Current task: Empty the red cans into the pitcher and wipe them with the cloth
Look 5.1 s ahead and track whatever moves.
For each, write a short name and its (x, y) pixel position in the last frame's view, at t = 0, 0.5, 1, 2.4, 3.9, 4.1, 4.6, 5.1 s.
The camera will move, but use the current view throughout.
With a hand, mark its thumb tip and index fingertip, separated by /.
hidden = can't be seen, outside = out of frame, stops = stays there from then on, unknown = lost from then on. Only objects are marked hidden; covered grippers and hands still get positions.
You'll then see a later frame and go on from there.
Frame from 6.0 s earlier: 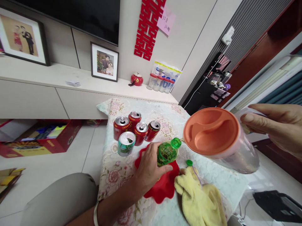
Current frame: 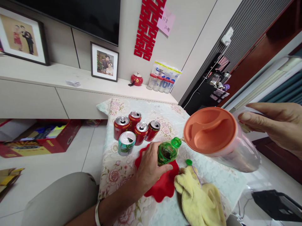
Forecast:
clear pitcher with orange lid: hidden (218, 140) (216, 138) (202, 137) stops
green bottle cap: (189, 163) (189, 163) (189, 163) (189, 163) (195, 166) (187, 147) (176, 143) (174, 146)
left hand: (168, 166)/(164, 145) (168, 166)/(164, 146) (169, 165)/(165, 146) (166, 164)/(164, 143) (167, 157)/(159, 146) (168, 157)/(158, 146) (166, 158)/(158, 146) (164, 159)/(155, 144)

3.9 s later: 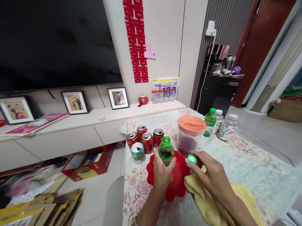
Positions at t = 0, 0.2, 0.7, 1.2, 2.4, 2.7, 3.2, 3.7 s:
green bottle cap: (193, 159) (181, 143) (167, 141) (165, 144) (165, 141) stops
right hand: (190, 162)/(189, 154) (179, 145)/(177, 139) (168, 142)/(165, 140) (164, 142)/(164, 146) (167, 142)/(163, 145) (169, 144)/(166, 147) (164, 142)/(168, 144) (163, 142)/(167, 142)

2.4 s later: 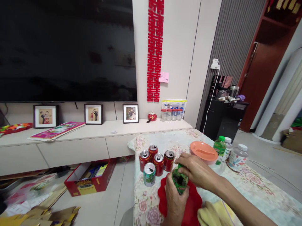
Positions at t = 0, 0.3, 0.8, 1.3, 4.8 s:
green plastic bottle: (180, 180) (180, 182) (179, 183) (180, 182) (177, 193)
green bottle cap: (181, 166) (181, 167) (181, 168) (181, 167) (178, 179)
yellow cloth: (215, 215) (215, 215) (215, 215) (215, 215) (192, 193)
left hand: (183, 187)/(173, 173) (183, 187)/(173, 173) (184, 186)/(174, 173) (184, 187)/(175, 173) (184, 197)/(173, 180)
right hand: (183, 168)/(178, 170) (184, 171)/(181, 172) (180, 168)/(182, 170) (179, 168)/(181, 168) (187, 173)/(182, 177)

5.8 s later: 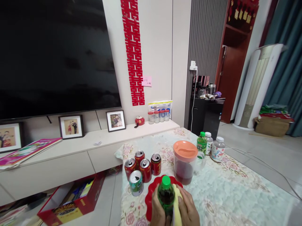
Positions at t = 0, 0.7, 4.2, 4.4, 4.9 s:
left hand: (170, 207)/(160, 187) (163, 201)/(159, 185) (163, 206)/(155, 187) (163, 215)/(156, 185) (166, 205)/(158, 183)
right hand: (180, 195)/(175, 187) (176, 201)/(173, 187) (170, 202)/(170, 188) (174, 201)/(172, 189) (176, 205)/(175, 188)

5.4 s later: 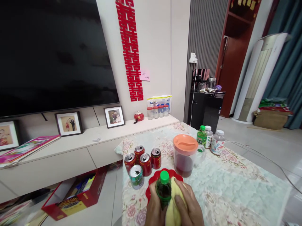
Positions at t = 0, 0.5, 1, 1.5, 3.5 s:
green plastic bottle: (164, 191) (165, 191) (164, 191) (166, 192) outside
green bottle cap: (163, 176) (164, 177) (166, 177) (166, 178) (183, 212)
yellow cloth: (175, 202) (175, 202) (173, 199) (176, 203) (201, 225)
right hand: (177, 195)/(173, 181) (179, 197)/(175, 182) (175, 196)/(174, 180) (178, 194)/(175, 184) (189, 199)/(180, 185)

